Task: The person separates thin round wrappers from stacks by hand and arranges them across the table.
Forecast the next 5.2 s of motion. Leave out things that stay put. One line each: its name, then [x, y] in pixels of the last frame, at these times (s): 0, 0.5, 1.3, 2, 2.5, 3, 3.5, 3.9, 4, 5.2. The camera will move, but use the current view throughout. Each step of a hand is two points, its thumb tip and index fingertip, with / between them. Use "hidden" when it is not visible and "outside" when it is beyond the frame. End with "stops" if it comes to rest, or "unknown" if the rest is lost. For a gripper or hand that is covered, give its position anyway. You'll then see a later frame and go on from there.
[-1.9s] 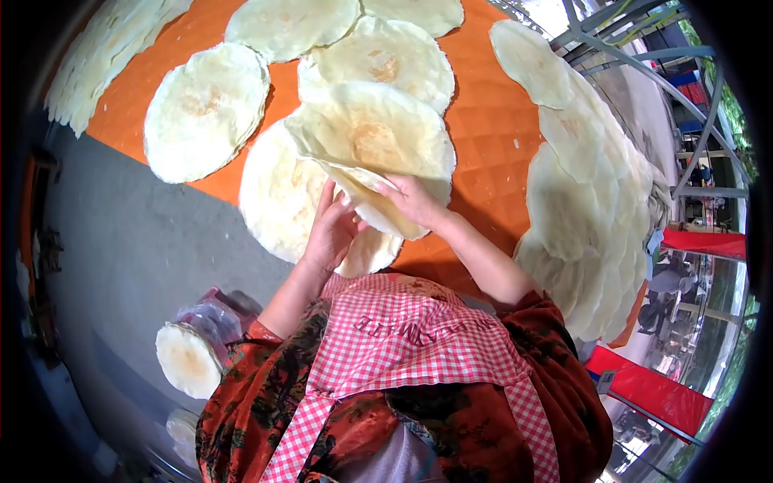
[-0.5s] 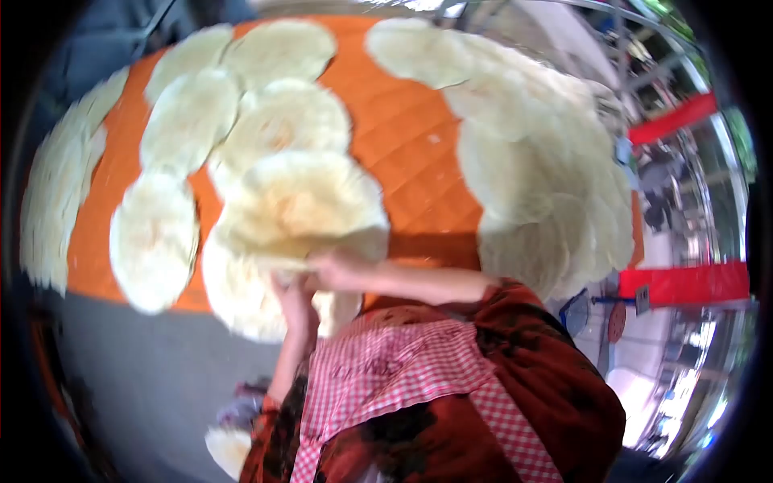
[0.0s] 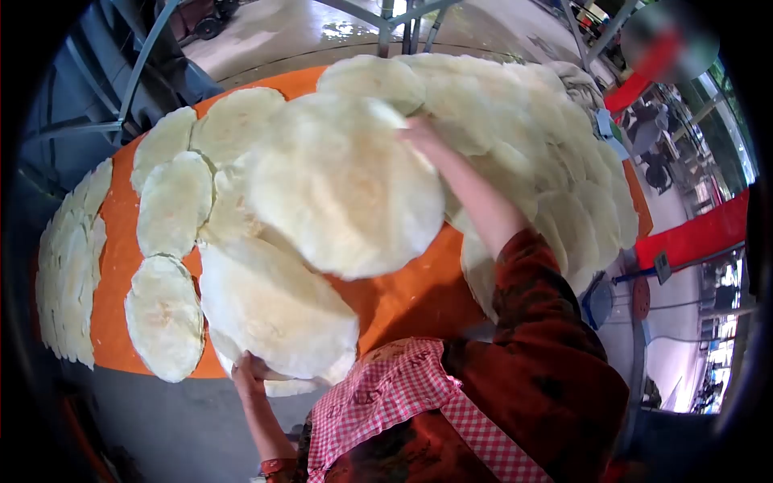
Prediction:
thin round wrapper: [344, 187] [413, 157] [413, 136] [413, 136] [413, 136] hidden hidden hidden hidden hidden
thin round wrapper: [278, 308] [275, 321] [410, 206] stops
thin round wrapper: [251, 358] [251, 358] [251, 358] [275, 335] [265, 334] [194, 334] [203, 291] [210, 288] [214, 287] [291, 244]
left hand: [246, 354]/[245, 348] [244, 355]/[244, 341] [235, 360]/[229, 354] [259, 397]/[254, 387] [220, 379]/[218, 372] [204, 358]/[205, 353] [164, 331]/[184, 318] [174, 335]/[190, 325] [181, 339]/[190, 325] [170, 334]/[172, 323]
right hand: [393, 135]/[393, 133] [446, 109]/[459, 94] [469, 213]/[477, 203] [312, 321]/[314, 309] [308, 330]/[313, 322] [177, 314]/[178, 285] [200, 369]/[193, 341] [207, 334]/[211, 333] [210, 329]/[213, 327] [344, 255]/[347, 256]

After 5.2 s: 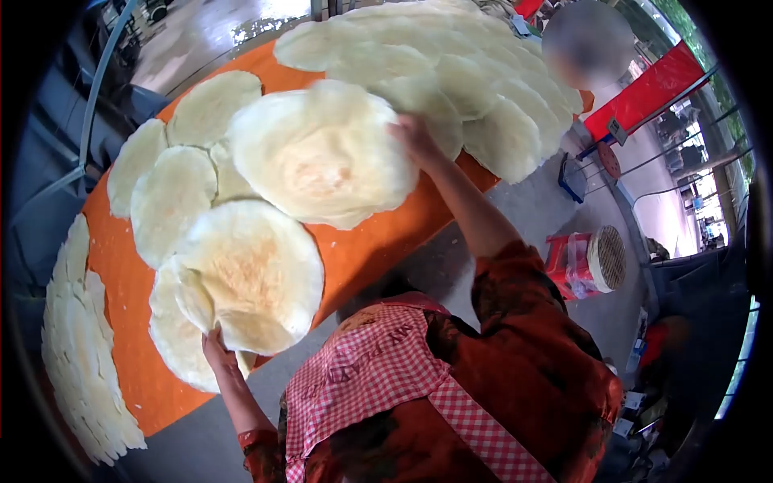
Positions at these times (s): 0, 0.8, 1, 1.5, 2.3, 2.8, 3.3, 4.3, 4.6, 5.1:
thin round wrapper: [324, 157] [452, 167] [452, 167] [452, 167] [452, 167] [452, 167] hidden hidden hidden hidden
thin round wrapper: [248, 275] [258, 273] [255, 267] [256, 262] [260, 259] [320, 206] [364, 179] [360, 210] stops
thin round wrapper: hidden hidden hidden hidden hidden [216, 318] [214, 311] [336, 111] [350, 97] [350, 97]
left hand: [216, 326]/[214, 315] [229, 329]/[230, 322] [233, 322]/[227, 315] [221, 322]/[225, 311] [233, 310]/[238, 311] [195, 368]/[194, 365] [179, 355]/[182, 345] [266, 268]/[263, 264] [282, 271]/[279, 265] [281, 274]/[277, 264]
right hand: [387, 128]/[387, 134] [328, 241]/[323, 229] [246, 322]/[242, 308] [237, 328]/[238, 312] [245, 309]/[237, 311] [362, 159]/[360, 160] [419, 151]/[416, 149] [387, 100]/[390, 84] [317, 121]/[317, 118] [275, 116]/[281, 107]

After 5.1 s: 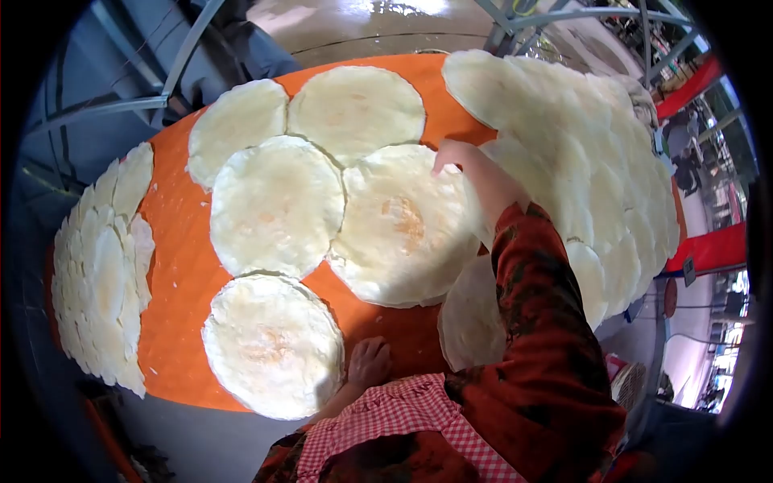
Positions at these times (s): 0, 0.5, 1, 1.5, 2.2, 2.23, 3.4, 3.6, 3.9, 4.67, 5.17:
thin round wrapper: [405, 223] [403, 225] [290, 310] [262, 337] [262, 333] [263, 332] [276, 322] [276, 319] [274, 309] [467, 206] [467, 206]
thin round wrapper: hidden hidden hidden hidden hidden hidden hidden hidden [265, 369] [294, 323] [260, 359]
left hand: [388, 356]/[389, 347] [384, 364]/[383, 356] [372, 354]/[377, 346] [237, 378]/[260, 360] [255, 372]/[263, 363] [256, 372]/[264, 362] [281, 373]/[270, 361] [283, 374]/[272, 361] [281, 376]/[272, 363] [259, 380]/[259, 372] [230, 394]/[239, 370]
right hand: [437, 170]/[444, 158] [439, 181]/[443, 165] [276, 235]/[277, 214] [287, 392]/[280, 372] [286, 380]/[277, 362] [287, 377]/[279, 361] [292, 372]/[291, 362] [292, 377]/[286, 365] [288, 344]/[289, 345] [357, 271]/[352, 257] [430, 270]/[430, 256]

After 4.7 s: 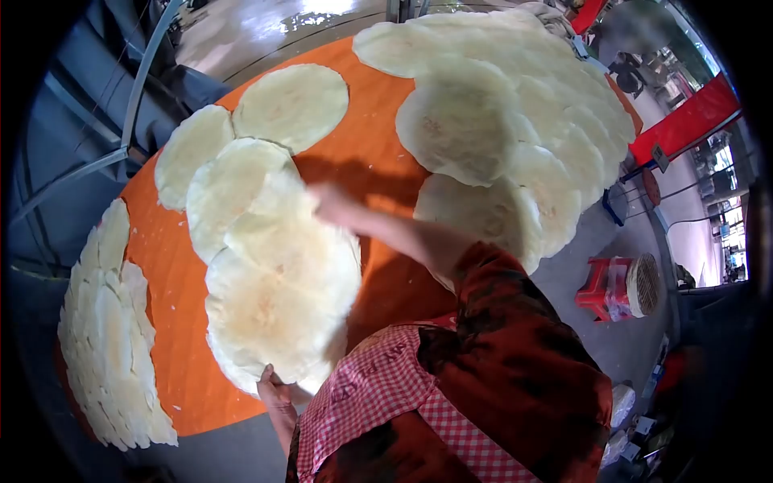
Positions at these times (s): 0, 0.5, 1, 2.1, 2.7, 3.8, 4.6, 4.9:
thin round wrapper: [284, 290] [271, 311] [256, 314] [360, 68] [363, 10] [383, 98] stops
thin round wrapper: hidden hidden hidden [275, 307] [277, 305] [272, 55] [337, 64] [337, 64]
small stack of wrappers: [291, 106] [291, 106] [291, 106] [291, 106] [291, 106] [291, 106] [280, 111] [288, 90]
left hand: [271, 367]/[269, 360] [242, 378]/[247, 355] [233, 367]/[241, 344] [259, 368]/[253, 360] [267, 368]/[264, 362] [342, 256]/[337, 241] [360, 239]/[356, 226] [357, 243]/[354, 233]
right hand: [318, 207]/[311, 198] [379, 184]/[374, 172] [269, 360]/[262, 342] [405, 46]/[403, 42] [396, 3]/outside [326, 13]/[319, 4] [314, 114]/[322, 115] [266, 57]/[271, 53]

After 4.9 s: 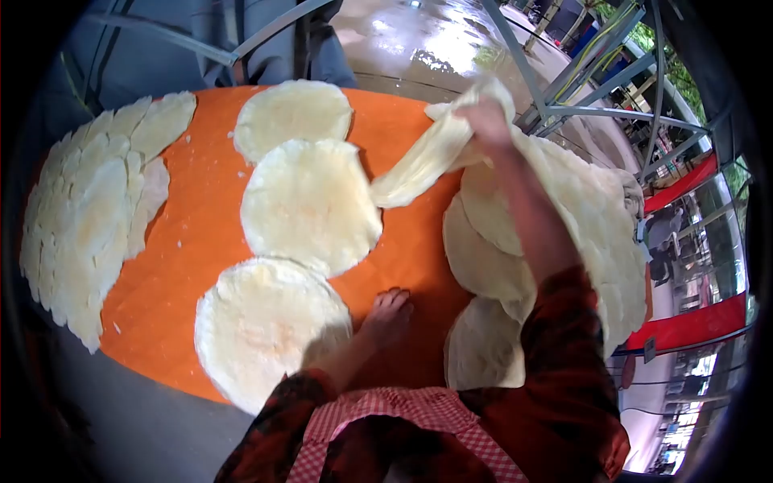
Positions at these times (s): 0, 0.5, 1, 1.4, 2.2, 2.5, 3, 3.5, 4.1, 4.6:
small stack of wrappers: [437, 147] [282, 330] [253, 342] [244, 308] [197, 300] [145, 342] [176, 312] [153, 301] stops
thick stack of wrappers: [273, 332] [273, 332] [273, 332] [240, 330] [192, 316] [144, 357] [175, 318] [152, 304] stops
thin round wrapper: hidden hidden hidden [227, 421] [227, 421] [227, 421] [287, 327] [268, 344] [282, 354] [285, 357]
left hand: [407, 318]/[411, 309] [238, 335]/[267, 323] [210, 354]/[235, 345] [220, 370]/[202, 358] [131, 356]/[157, 346] [141, 368]/[160, 351] [161, 378]/[155, 375] [178, 371]/[195, 359] [219, 367]/[241, 360] [216, 381]/[243, 368]
right hand: [454, 111]/[457, 108] [275, 406]/[268, 389] [259, 420]/[235, 385] [269, 377]/[250, 365] [192, 355]/[181, 351] [113, 344]/[109, 339] [339, 323]/[355, 319] [211, 378]/[210, 364] [219, 399]/[226, 369] [240, 398]/[235, 386]

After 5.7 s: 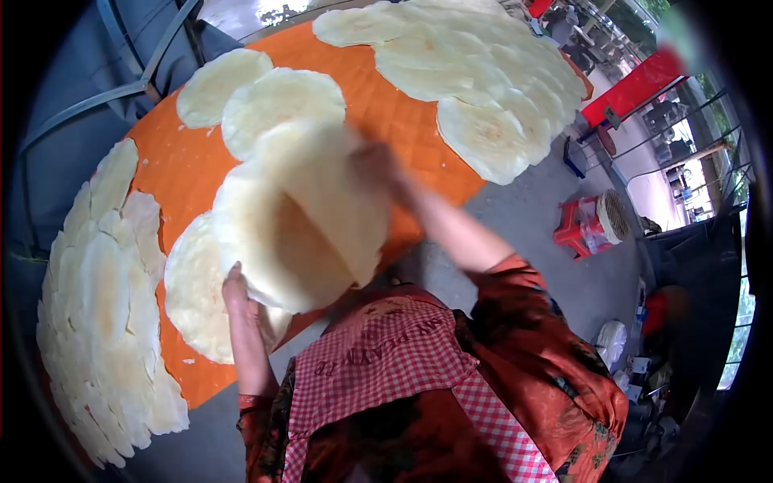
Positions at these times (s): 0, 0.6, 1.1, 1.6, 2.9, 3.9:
thin round wrapper: [320, 193] [443, 162] [443, 162] [443, 162] hidden hidden
thin round wrapper: [272, 248] [281, 228] [286, 220] [302, 159] [406, 125] hidden
thin round wrapper: hidden hidden hidden [245, 243] [373, 63] [335, 45]
small stack of wrappers: [283, 103] [283, 103] [283, 103] [283, 103] [283, 103] [251, 166]
left hand: [237, 264]/[242, 258] [216, 269]/[242, 251] [252, 265]/[248, 253] [214, 276]/[212, 268] [330, 180]/[324, 169] [199, 239]/[218, 209]
right hand: [357, 165]/[355, 170] [330, 236]/[325, 217] [264, 255]/[273, 258] [339, 116]/[343, 120] [405, 56]/[412, 51] [246, 231]/[242, 222]

